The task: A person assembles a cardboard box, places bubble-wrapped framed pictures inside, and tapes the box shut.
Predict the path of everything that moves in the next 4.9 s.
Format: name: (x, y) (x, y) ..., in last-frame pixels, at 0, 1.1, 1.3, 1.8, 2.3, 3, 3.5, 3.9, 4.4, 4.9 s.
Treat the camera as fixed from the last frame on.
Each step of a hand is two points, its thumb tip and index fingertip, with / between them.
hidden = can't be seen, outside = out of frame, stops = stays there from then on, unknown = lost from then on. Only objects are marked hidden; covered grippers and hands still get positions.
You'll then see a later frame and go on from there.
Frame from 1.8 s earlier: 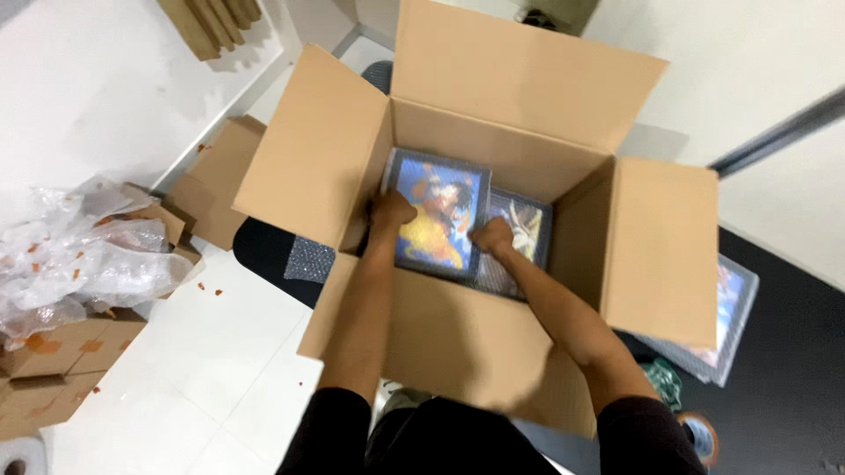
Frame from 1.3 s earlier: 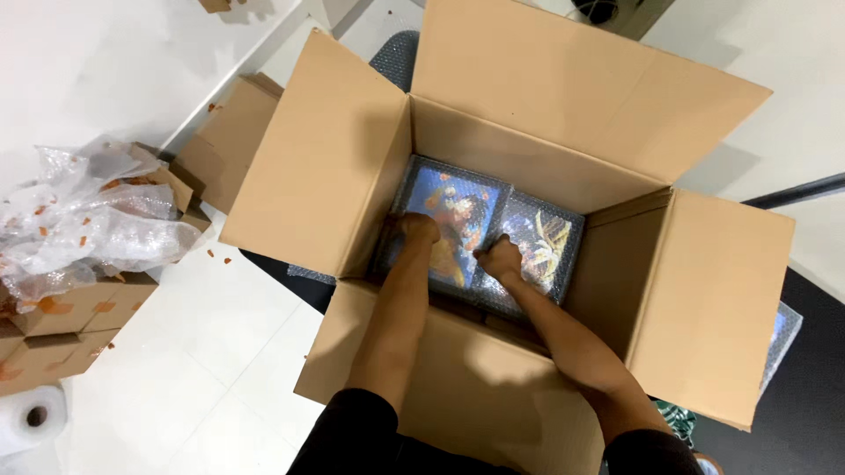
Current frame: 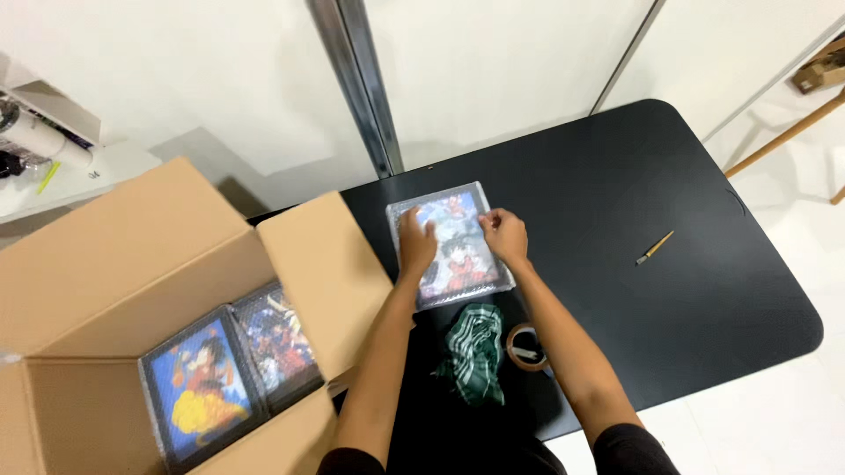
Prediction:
bubble-wrapped anime picture with white dragon: (450, 245) (462, 160) (364, 186) (210, 310) (278, 306) (300, 306) (268, 315) (270, 327) stops
bubble-wrapped gray picture of dog in orange: hidden (452, 258) (452, 258) (452, 258) (452, 258) (452, 258) (452, 258) (452, 258) (454, 237) (460, 242)
left hand: (430, 220)/(418, 206) (397, 180)/(375, 157) (297, 223)/(270, 198) (157, 353)/(136, 337) (232, 355)/(231, 341) (257, 345)/(253, 336) (229, 309)/(228, 302) (381, 227)/(380, 204) (447, 253)/(425, 244) (432, 267)/(412, 250)
right hand: (479, 218)/(486, 219) (528, 181)/(540, 175) (438, 208)/(453, 197) (273, 315)/(288, 299) (322, 304)/(336, 281) (318, 324)/(318, 281) (269, 288)/(270, 261) (377, 231)/(391, 196) (498, 246)/(509, 235) (501, 252)/(517, 239)

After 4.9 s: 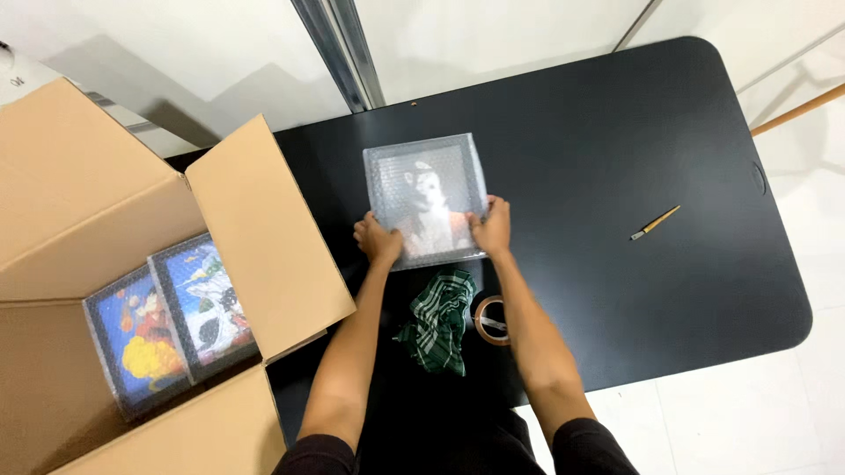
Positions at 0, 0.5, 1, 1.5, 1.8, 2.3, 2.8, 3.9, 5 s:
bubble-wrapped gray picture of dog in orange: (426, 201) (471, 141) (132, 264) (134, 307) (172, 307) (177, 316) (150, 327) stops
bubble-wrapped blue husky picture: hidden (416, 249) (416, 249) (416, 249) (416, 249) (416, 249) (416, 249) (424, 187) (234, 258)
left hand: (396, 231)/(373, 213) (406, 190)/(371, 155) (78, 350)/(17, 332) (77, 378)/(42, 370) (119, 360)/(93, 355) (150, 360)/(124, 344) (141, 275)/(136, 264) (396, 214)/(375, 207) (165, 286)/(169, 262)
right hand: (471, 213)/(489, 198) (542, 161)/(565, 144) (190, 272)/(207, 238) (177, 311)/(192, 287) (198, 317)/(216, 290) (185, 333)/(210, 306) (171, 242)/(178, 231) (464, 199)/(475, 190) (355, 230)/(368, 195)

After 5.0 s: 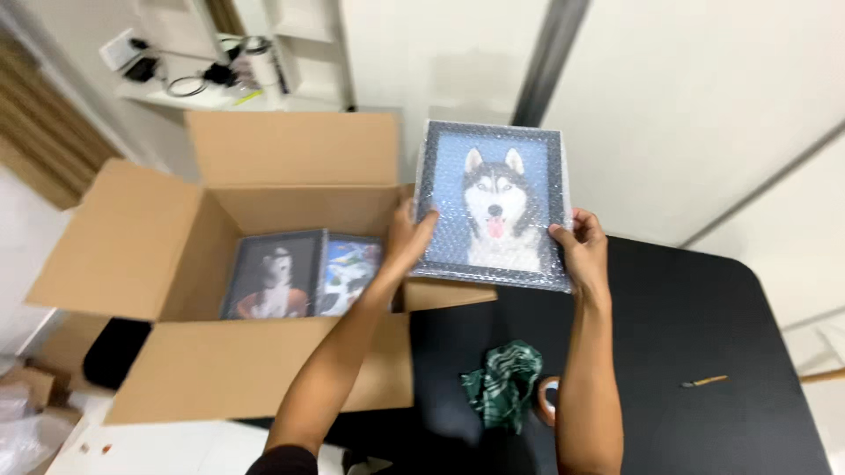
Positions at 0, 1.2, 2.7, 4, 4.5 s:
bubble-wrapped blue husky picture: (494, 205) (331, 257) (201, 229) stops
large cardboard box: (284, 270) (284, 270) (288, 260) (292, 246) (295, 248)
left hand: (434, 209)/(427, 203) (321, 283)/(313, 285) (100, 262)/(55, 261) (196, 287)/(176, 259) (249, 247)/(240, 230)
right hand: (547, 227)/(562, 213) (350, 285)/(364, 268) (466, 244)/(487, 250) (375, 275)/(395, 242) (313, 242)/(327, 214)

